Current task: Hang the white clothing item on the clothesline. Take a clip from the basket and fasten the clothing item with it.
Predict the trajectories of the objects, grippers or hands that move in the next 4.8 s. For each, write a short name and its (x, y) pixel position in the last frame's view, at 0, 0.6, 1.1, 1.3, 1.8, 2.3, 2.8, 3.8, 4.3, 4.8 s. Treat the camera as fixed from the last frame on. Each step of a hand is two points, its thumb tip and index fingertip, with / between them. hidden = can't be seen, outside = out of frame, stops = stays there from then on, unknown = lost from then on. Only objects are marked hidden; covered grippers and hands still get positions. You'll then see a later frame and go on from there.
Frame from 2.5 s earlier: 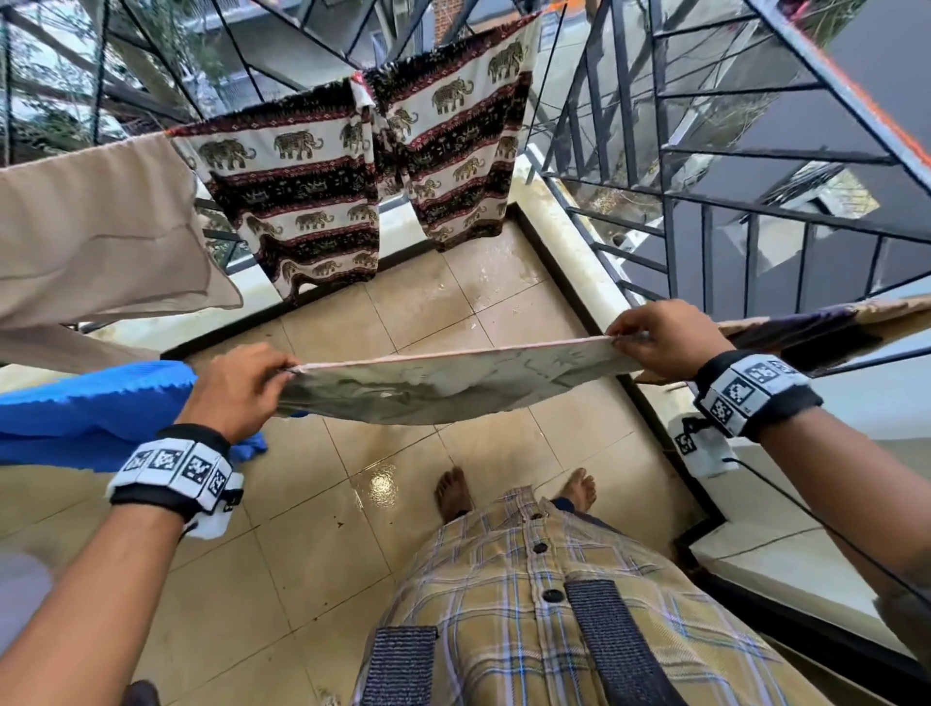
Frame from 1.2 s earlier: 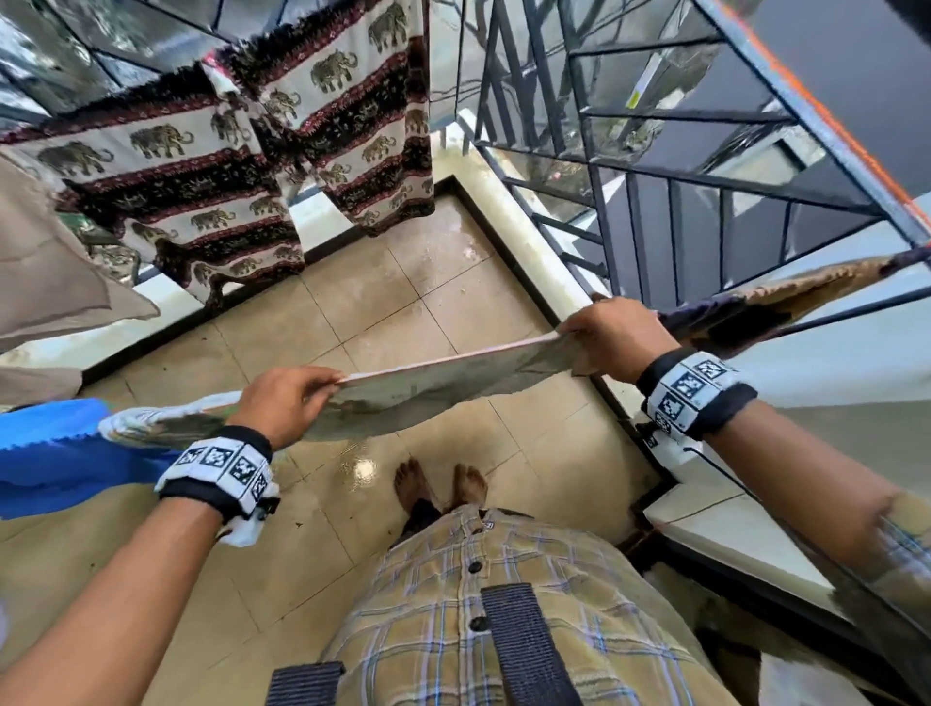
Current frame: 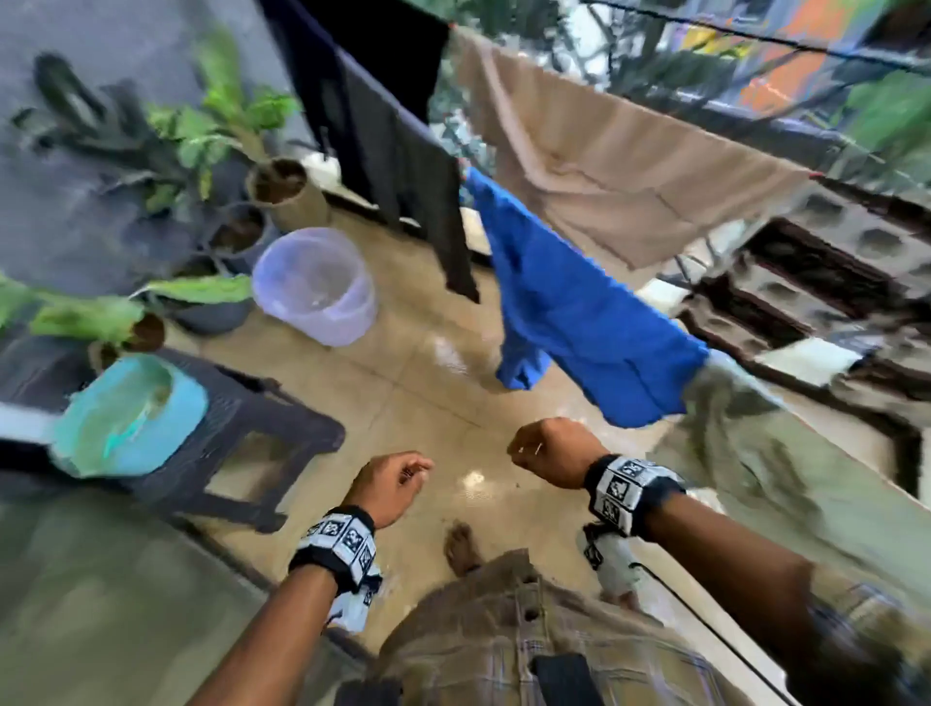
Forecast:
green plastic basket: (128, 418) (128, 418) (128, 418) (128, 418) (130, 418) (111, 410) (58, 345) (194, 95) (184, 73) (146, 49)
teal clothes clip: hidden hidden hidden hidden hidden hidden (66, 350) (195, 77) (190, 68) (123, 5)
left hand: (421, 477)/(432, 472) (237, 491)/(241, 483) (126, 471)/(126, 457) (91, 474)/(74, 471) (85, 455)/(93, 461) (70, 462)/(61, 452) outside/(6, 392) (127, 124)/(123, 107) (116, 90)/(116, 82) (80, 59)/(76, 45)
right hand: (517, 458)/(511, 456) (294, 401)/(291, 410) (189, 346)/(192, 355) (151, 360)/(166, 364) (123, 422)/(118, 425) (131, 420)/(128, 419) (61, 352)/(56, 354) (189, 85)/(182, 81) (195, 73)/(175, 68) (104, 2)/(124, 9)

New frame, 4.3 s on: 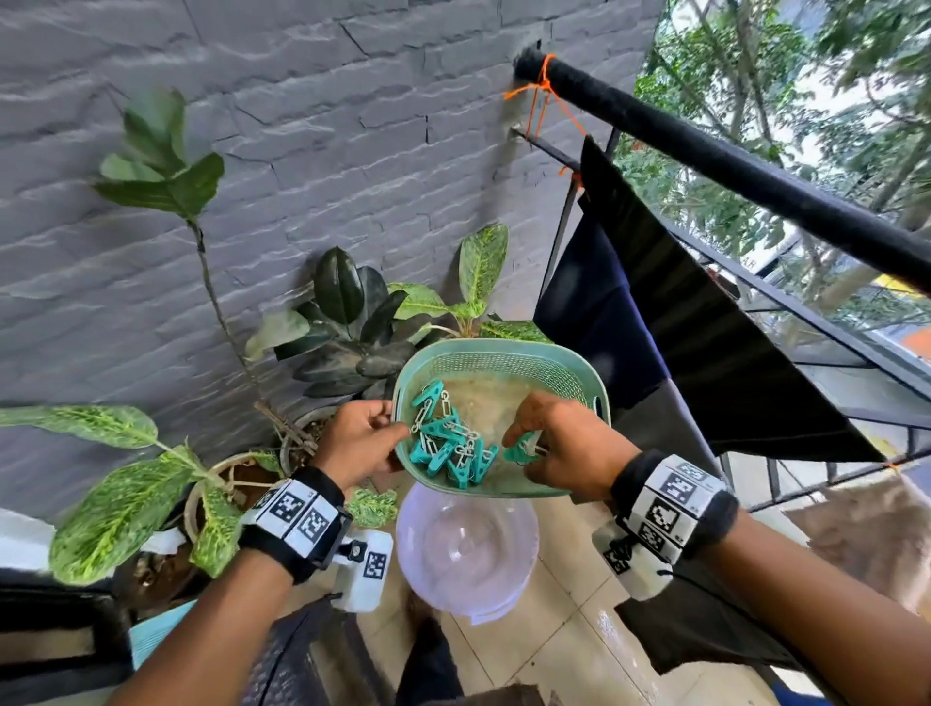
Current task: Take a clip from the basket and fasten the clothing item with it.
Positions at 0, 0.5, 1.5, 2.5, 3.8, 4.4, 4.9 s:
green plastic basket: (498, 418) (453, 340) (575, 301) (568, 335) (556, 400) (590, 395) (579, 397)
teal clothes clip: (524, 448) (468, 324) (698, 261) (706, 259) stops
left hand: (410, 431)/(416, 422) (377, 337)/(384, 328) (510, 288)/(518, 278) (504, 317)/(514, 305) (492, 366)/(497, 362) (514, 369)/(524, 359) (511, 372)/(520, 364)
right hand: (531, 468)/(504, 442) (455, 329)/(468, 326) (697, 254)/(711, 252) (571, 309)/(577, 311) (584, 382)/(581, 373) (553, 394)/(537, 397) (562, 419)/(551, 393)

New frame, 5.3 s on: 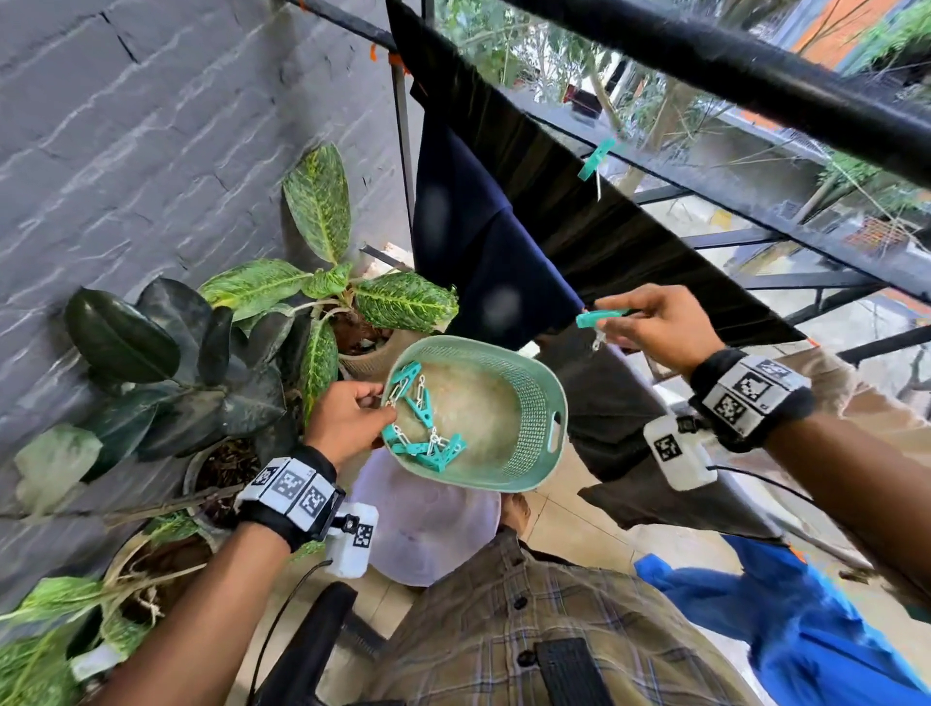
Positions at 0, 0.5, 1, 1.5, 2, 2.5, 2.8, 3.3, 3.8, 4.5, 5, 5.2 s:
green plastic basket: (474, 413) (464, 365) (456, 363) (449, 364) (462, 367) (476, 385) (462, 397) (446, 421) (429, 429) (405, 427) (420, 429) (452, 441)
teal clothes clip: (598, 317) (563, 263) (557, 256) (534, 261) (541, 255) stops
teal clothes clip: hidden hidden hidden hidden hidden hidden hidden hidden hidden (413, 456) (440, 426) (497, 428)
left hand: (393, 413)/(400, 393) (383, 380)/(392, 355) (375, 390)/(381, 363) (374, 392)/(372, 366) (388, 388)/(378, 369) (395, 409)/(398, 388) (371, 431)/(378, 408) (351, 446)/(354, 420) (332, 452)/(329, 416) (320, 459)/(326, 435) (330, 456)/(334, 435) (362, 461)/(369, 441)
right hand: (600, 325)/(596, 310) (568, 259)/(570, 252) (572, 248)/(568, 244) (550, 244)/(541, 245) (524, 247)/(548, 220) (467, 419)/(481, 404) (453, 440)/(471, 422) (434, 447)/(456, 434) (416, 453)/(451, 445) (394, 449)/(417, 435) (436, 435)/(436, 410) (504, 435)/(500, 414)

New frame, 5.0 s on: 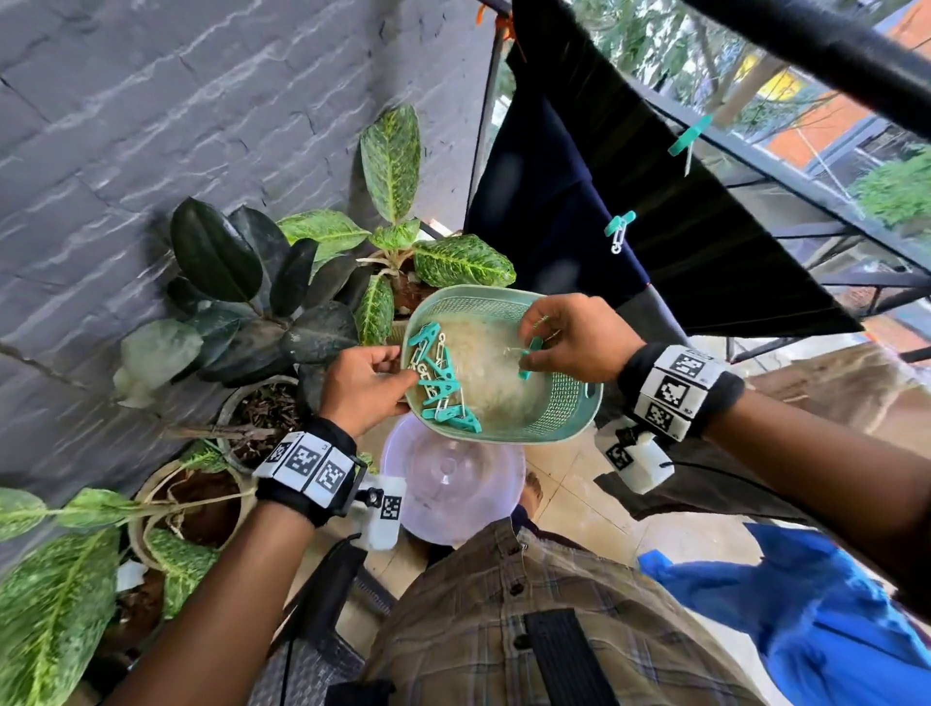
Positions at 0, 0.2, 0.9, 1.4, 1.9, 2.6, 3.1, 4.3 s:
green plastic basket: (500, 364) (527, 380) (628, 421) (666, 429) (673, 426) (675, 477) (681, 533) outside
teal clothes clip: (529, 357) (583, 364) (780, 444) (770, 458) (781, 458) stops
teal clothes clip: hidden hidden hidden hidden hidden hidden (583, 472) outside
left hand: (415, 378)/(418, 361) (442, 388)/(449, 371) (551, 409)/(568, 392) (586, 420)/(611, 402) (593, 424)/(611, 403) (584, 466)/(604, 446) (578, 513)/(593, 492) (768, 662)/(762, 626)
right hand: (522, 366)/(525, 343) (586, 373)/(587, 352) (800, 451)/(795, 447) (774, 468)/(773, 461) (800, 440)/(809, 429) (614, 433)/(595, 402) (596, 471)/(582, 449) outside

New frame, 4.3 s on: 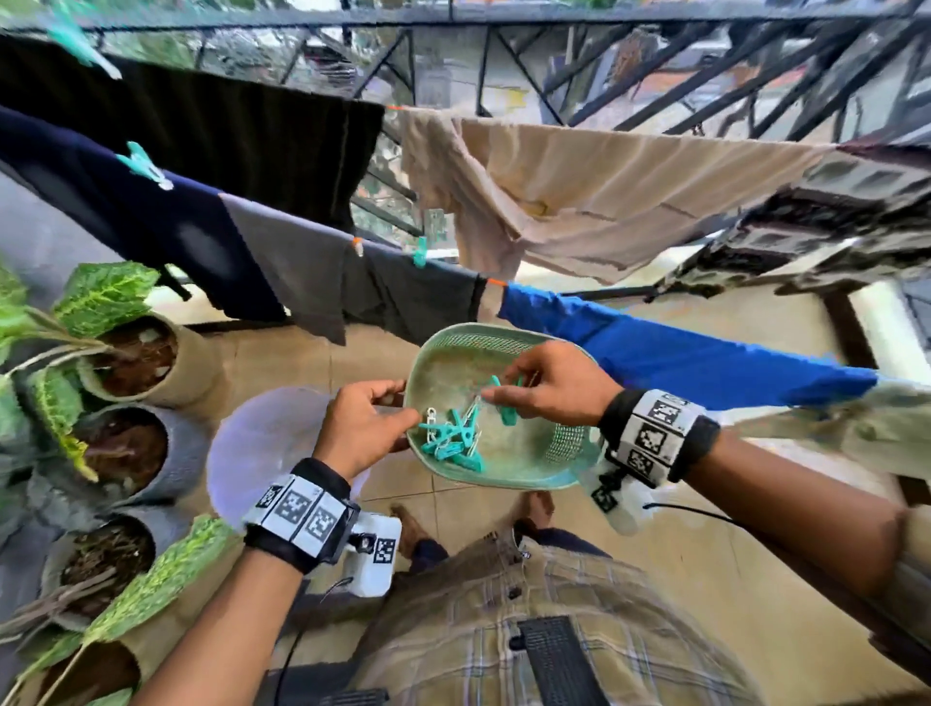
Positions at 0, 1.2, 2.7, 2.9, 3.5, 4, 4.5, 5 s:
green plastic basket: (502, 408) (592, 382) (617, 382) (621, 383) (645, 365) (627, 337) (590, 323) (567, 308)
teal clothes clip: (503, 402) (686, 330) (686, 323) stops
teal clothes clip: hidden hidden hidden hidden hidden hidden (536, 336) (514, 320)
left hand: (422, 417)/(422, 393) (518, 390)/(525, 364) (536, 392)/(549, 357) (541, 393)/(551, 361) (555, 372)/(566, 348) (531, 349)/(546, 323) (496, 340)/(510, 316) (470, 321)/(490, 294)
right hand: (481, 394)/(507, 406) (683, 336)/(673, 319) (683, 340)/(681, 295) (704, 320)/(701, 287) (600, 378)/(576, 361) (558, 390)/(533, 363) (539, 347)/(516, 326) (518, 327)/(482, 319)

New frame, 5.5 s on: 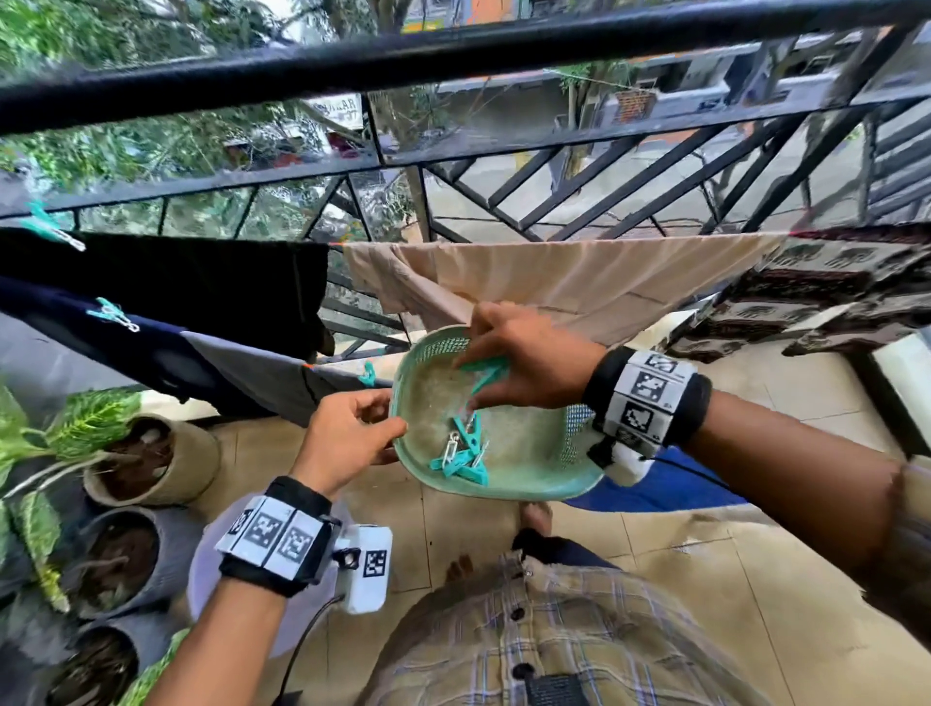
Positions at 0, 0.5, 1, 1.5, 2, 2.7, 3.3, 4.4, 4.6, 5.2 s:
green plastic basket: (499, 415) (501, 349) (494, 345) (505, 340) (545, 354) (665, 485) (848, 469) (913, 339) (889, 324) (902, 304)
teal clothes clip: (486, 373) (585, 231) (563, 240) stops
teal clothes clip: hidden hidden hidden hidden hidden (589, 476) (789, 446) outside outside (911, 214)
left hand: (411, 423)/(417, 397) (409, 376)/(416, 357) (414, 380)/(417, 358) (424, 376)/(424, 353) (463, 390)/(471, 373) (568, 507)/(570, 472) (746, 464)/(743, 437) (836, 343)/(834, 327) (816, 326)/(811, 310) (820, 311)/(829, 291)
right hand: (465, 408)/(455, 368) (575, 234)/(576, 217) (560, 238)/(566, 230) (558, 255)/(562, 217) (542, 316)/(537, 312) (586, 490)/(599, 466) (806, 465)/(770, 414) outside outside (924, 215)/(904, 209)

